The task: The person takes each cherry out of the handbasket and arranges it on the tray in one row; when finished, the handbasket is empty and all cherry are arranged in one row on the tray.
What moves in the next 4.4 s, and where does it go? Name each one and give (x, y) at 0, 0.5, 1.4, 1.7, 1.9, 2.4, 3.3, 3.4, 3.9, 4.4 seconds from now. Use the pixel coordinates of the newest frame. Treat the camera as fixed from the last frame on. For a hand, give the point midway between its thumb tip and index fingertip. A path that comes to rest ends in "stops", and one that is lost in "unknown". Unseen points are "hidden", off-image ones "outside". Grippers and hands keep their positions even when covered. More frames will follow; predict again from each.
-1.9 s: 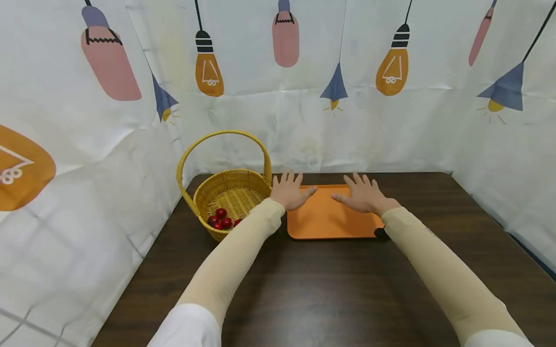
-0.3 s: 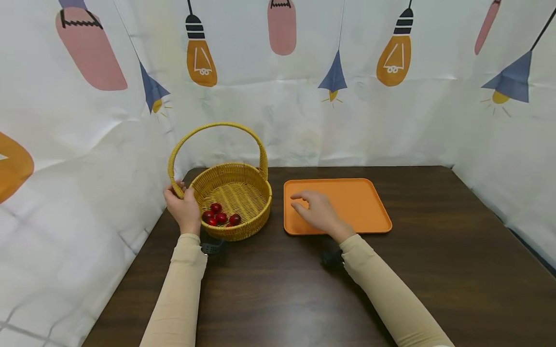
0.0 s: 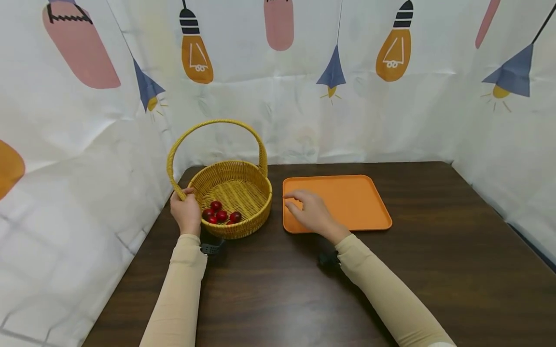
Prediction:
dark red cherry: (235, 217) (235, 217) (235, 217) (231, 217) (231, 216) (237, 203) (280, 192) (283, 191) (298, 193) (296, 200)
right hand: (276, 203) (240, 209) (224, 213) (219, 219) (220, 221) (224, 206) (267, 195) (271, 193) (287, 194) (286, 202)

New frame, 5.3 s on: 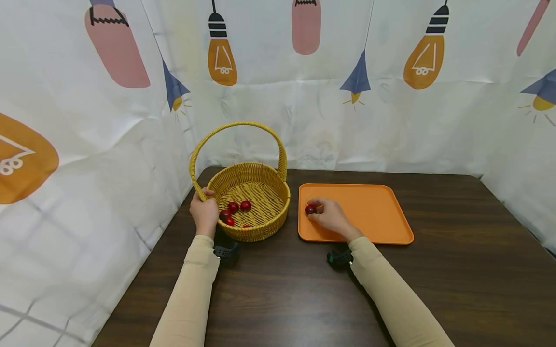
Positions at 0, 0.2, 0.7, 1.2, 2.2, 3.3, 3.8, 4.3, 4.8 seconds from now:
red cherry: (247, 226) (247, 226) (247, 226) (247, 226) (247, 226) hidden (244, 225) (248, 214) (267, 203)
right hand: (300, 211) (300, 211) (300, 211) (305, 205) (250, 206) (232, 230) (233, 229) (236, 216) (255, 206)

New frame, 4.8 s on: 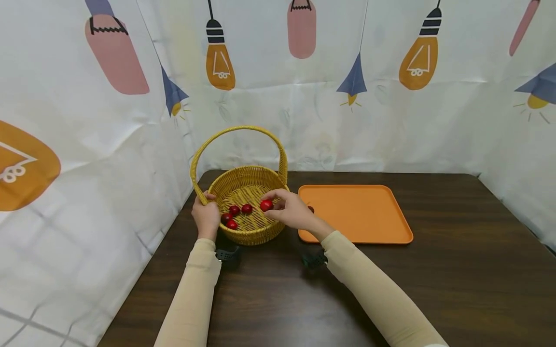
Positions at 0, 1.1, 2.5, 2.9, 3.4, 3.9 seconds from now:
red cherry: (267, 205) (306, 197) (323, 209) stops
right hand: (255, 208) (297, 198) (314, 212) stops

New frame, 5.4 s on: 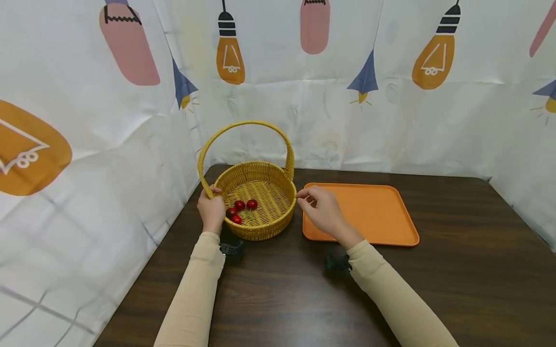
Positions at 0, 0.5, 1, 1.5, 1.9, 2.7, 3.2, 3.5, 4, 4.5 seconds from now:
red cherry: (236, 220) (236, 220) (236, 220) (236, 220) (236, 220) (238, 219) (241, 217) (246, 208) (272, 195) (305, 193)
right hand: (289, 200) (274, 205) (246, 207) (230, 218) (227, 221) (228, 222) (229, 220) (235, 212) (261, 198) (295, 194)

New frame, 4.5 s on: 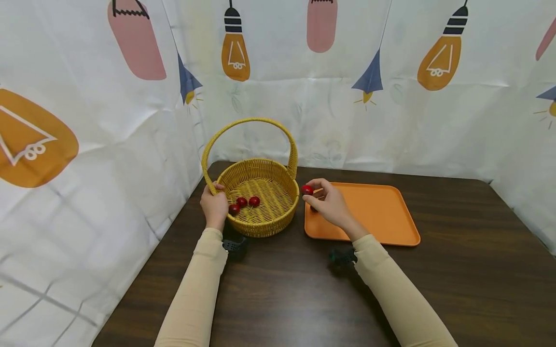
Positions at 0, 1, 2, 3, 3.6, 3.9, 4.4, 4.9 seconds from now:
red cherry: (308, 191) (344, 195) (347, 204) (345, 207) stops
right hand: (298, 192) (337, 197) (340, 207) (338, 210) (338, 209) (338, 209) (338, 209) (340, 203)

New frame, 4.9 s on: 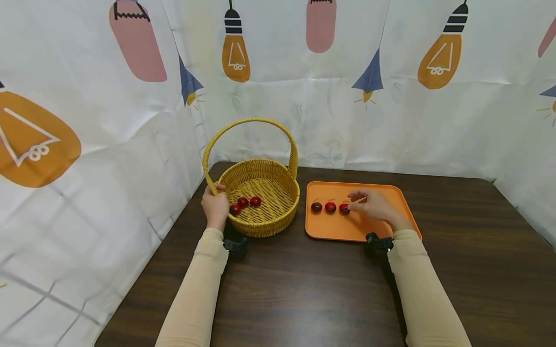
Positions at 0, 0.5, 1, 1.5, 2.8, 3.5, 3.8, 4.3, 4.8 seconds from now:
red cherry: (255, 201) (255, 201) (255, 201) (255, 201) (255, 201) (258, 207) (261, 205) (267, 196) (289, 191)
right hand: (341, 203) (326, 192) (290, 201) (257, 206) (243, 203) (247, 210) (247, 210) (255, 199) (276, 194)

